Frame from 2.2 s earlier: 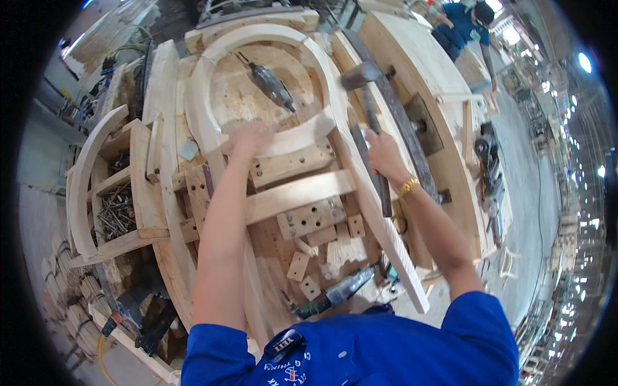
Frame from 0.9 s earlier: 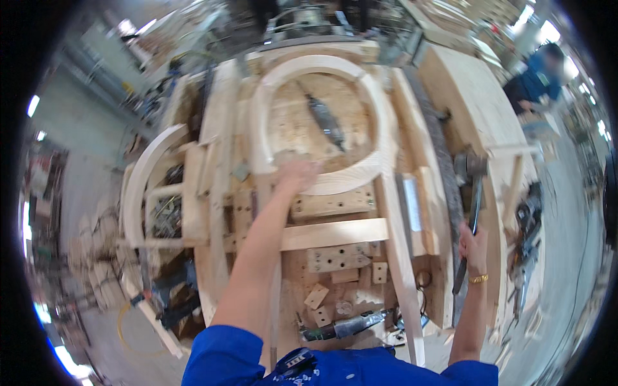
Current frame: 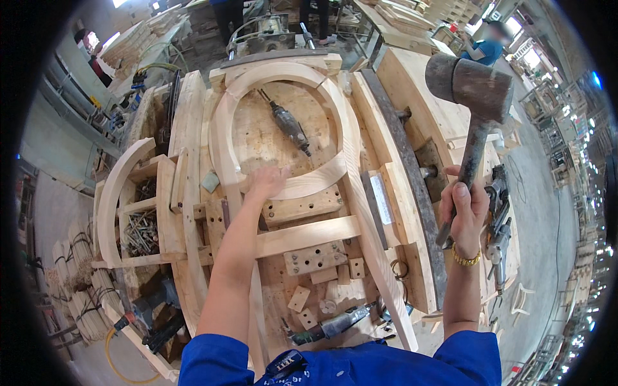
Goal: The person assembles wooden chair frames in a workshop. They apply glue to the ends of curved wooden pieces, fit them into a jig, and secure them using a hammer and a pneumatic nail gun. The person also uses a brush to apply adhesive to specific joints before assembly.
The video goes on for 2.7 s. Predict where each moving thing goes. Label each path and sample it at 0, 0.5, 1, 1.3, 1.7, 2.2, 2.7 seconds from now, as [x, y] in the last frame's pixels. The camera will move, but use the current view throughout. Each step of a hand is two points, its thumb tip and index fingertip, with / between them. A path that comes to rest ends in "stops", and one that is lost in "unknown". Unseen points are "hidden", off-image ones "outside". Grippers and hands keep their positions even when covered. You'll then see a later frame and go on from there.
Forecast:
dark rubber mallet: [477, 130] [426, 205] [425, 182] stops
wooden chair back frame: [299, 186] [296, 195] [306, 204] [304, 215] [308, 213] [306, 212] [289, 198]
left hand: [288, 168]/[277, 178] [268, 115]/[263, 112] [263, 80]/[259, 72] [263, 82]/[257, 74] [264, 77]/[261, 73] [265, 80]/[262, 77] [245, 114]/[236, 111]
right hand: [459, 181]/[446, 171] [434, 229]/[441, 221] [289, 81]/[286, 72] [273, 82]/[273, 78] [276, 76]/[275, 73] [276, 77]/[275, 75] [362, 140]/[363, 136]

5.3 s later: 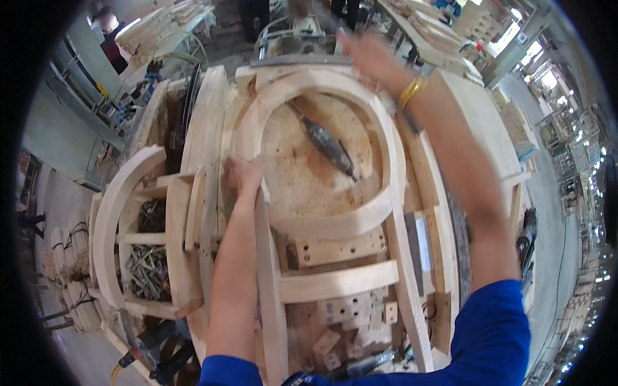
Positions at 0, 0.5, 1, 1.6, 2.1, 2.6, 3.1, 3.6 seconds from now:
dark rubber mallet: [326, 17] hidden hidden [603, 178] [409, 213] [407, 262] [403, 293] [474, 305]
wooden chair back frame: [328, 226] [340, 230] [321, 226] [325, 221] [342, 267] [339, 289] [361, 288] [366, 245]
left hand: [273, 152]/[244, 153] [276, 154]/[251, 153] [260, 157]/[233, 156] [248, 159]/[224, 151] [289, 382]/[269, 364] outside/[278, 384] outside/[279, 381] [344, 295]/[341, 277]
right hand: [361, 45]/[365, 54] [363, 83]/[378, 86] outside [582, 124]/[563, 125] [425, 284]/[421, 273] unknown

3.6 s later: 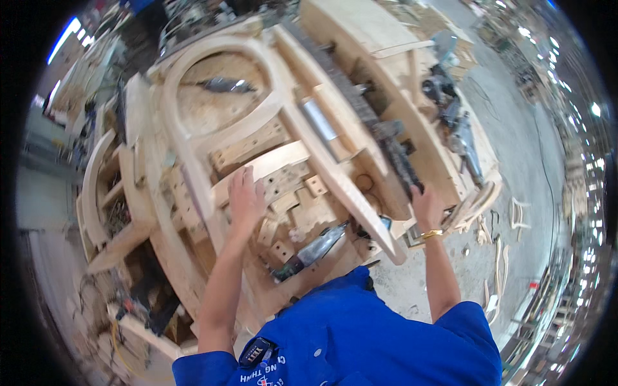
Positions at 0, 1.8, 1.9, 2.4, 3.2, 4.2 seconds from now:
wooden chair back frame: [241, 130] [230, 138] stops
gray pneumatic nail gun: [150, 304] [144, 305] [141, 316] [212, 220] [236, 189] [282, 160]
left hand: [258, 185]/[249, 172] [145, 324]/[125, 310] [144, 341]/[121, 328] [262, 279]/[231, 260] [246, 224]/[244, 219] [258, 150]/[230, 138]
right hand: [412, 185]/[420, 183] [366, 212]/[354, 185] [342, 247]/[321, 220] [223, 219]/[213, 212] [244, 176]/[230, 196] [288, 184]/[301, 166]

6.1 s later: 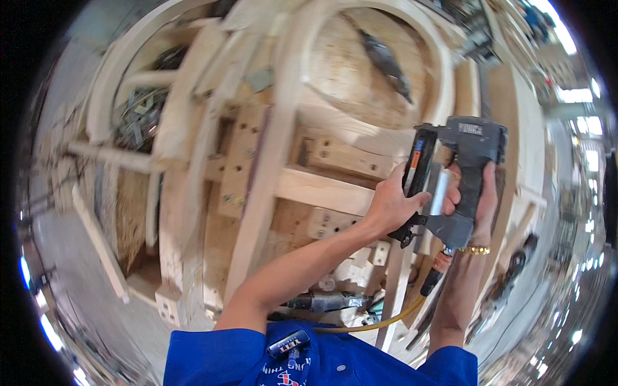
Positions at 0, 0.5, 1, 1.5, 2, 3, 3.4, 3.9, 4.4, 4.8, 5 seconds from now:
gray pneumatic nail gun: [462, 172] [349, 99] [345, 95] [341, 90] [388, 0] outside outside outside [481, 46] [478, 70] [477, 67]
left hand: [423, 191]/[408, 166] [342, 133]/[333, 130] [344, 131]/[333, 124] [336, 126]/[328, 120] [369, 32]/[368, 29] [359, 13]/[359, 10] [365, 16]/[361, 8] [364, 15]/[360, 7] [450, 63]/[444, 64] [450, 83]/[442, 81] [451, 81]/[443, 81]
right hand: [488, 159]/[450, 163] [329, 63]/[332, 104] [317, 60]/[326, 100] [314, 57]/[322, 97] outside outside outside outside [496, 31]/[474, 38] [494, 53]/[475, 60] [494, 51]/[476, 59]

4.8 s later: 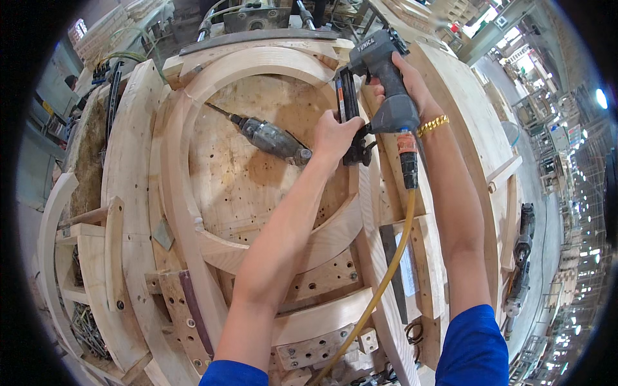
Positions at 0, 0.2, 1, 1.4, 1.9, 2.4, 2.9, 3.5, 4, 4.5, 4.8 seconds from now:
wooden chair back frame: [299, 256] [299, 256] [299, 256] [299, 256] [299, 256] [299, 256] [299, 256] [286, 248] [293, 247] [331, 248] hidden
gray pneumatic nail gun: [381, 82] [379, 79] [380, 73] [406, 94] outside outside outside stops
right hand: [390, 49]/[373, 72] [389, 46]/[373, 71] [386, 42]/[372, 66] [396, 47]/[376, 56] outside outside outside/[425, 368] outside/[420, 365] outside/[421, 361] outside/[427, 384] outside

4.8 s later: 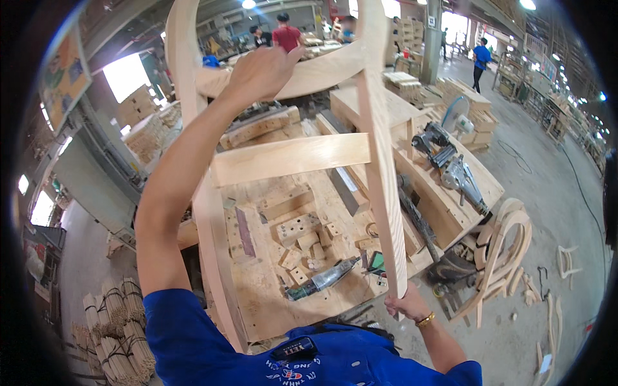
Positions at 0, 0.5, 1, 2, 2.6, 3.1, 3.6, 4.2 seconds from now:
wooden chair back frame: [285, 82] hidden hidden hidden hidden outside outside hidden
left hand: [299, 57]/[285, 65] [528, 158]/[499, 53] [408, 361]/[431, 254] outside/[520, 374] outside/[517, 377] [518, 365]/[520, 345] [501, 382]/[499, 373] [523, 375]/[521, 368]
right hand: [384, 302]/[383, 291] [388, 223]/[406, 194] unknown

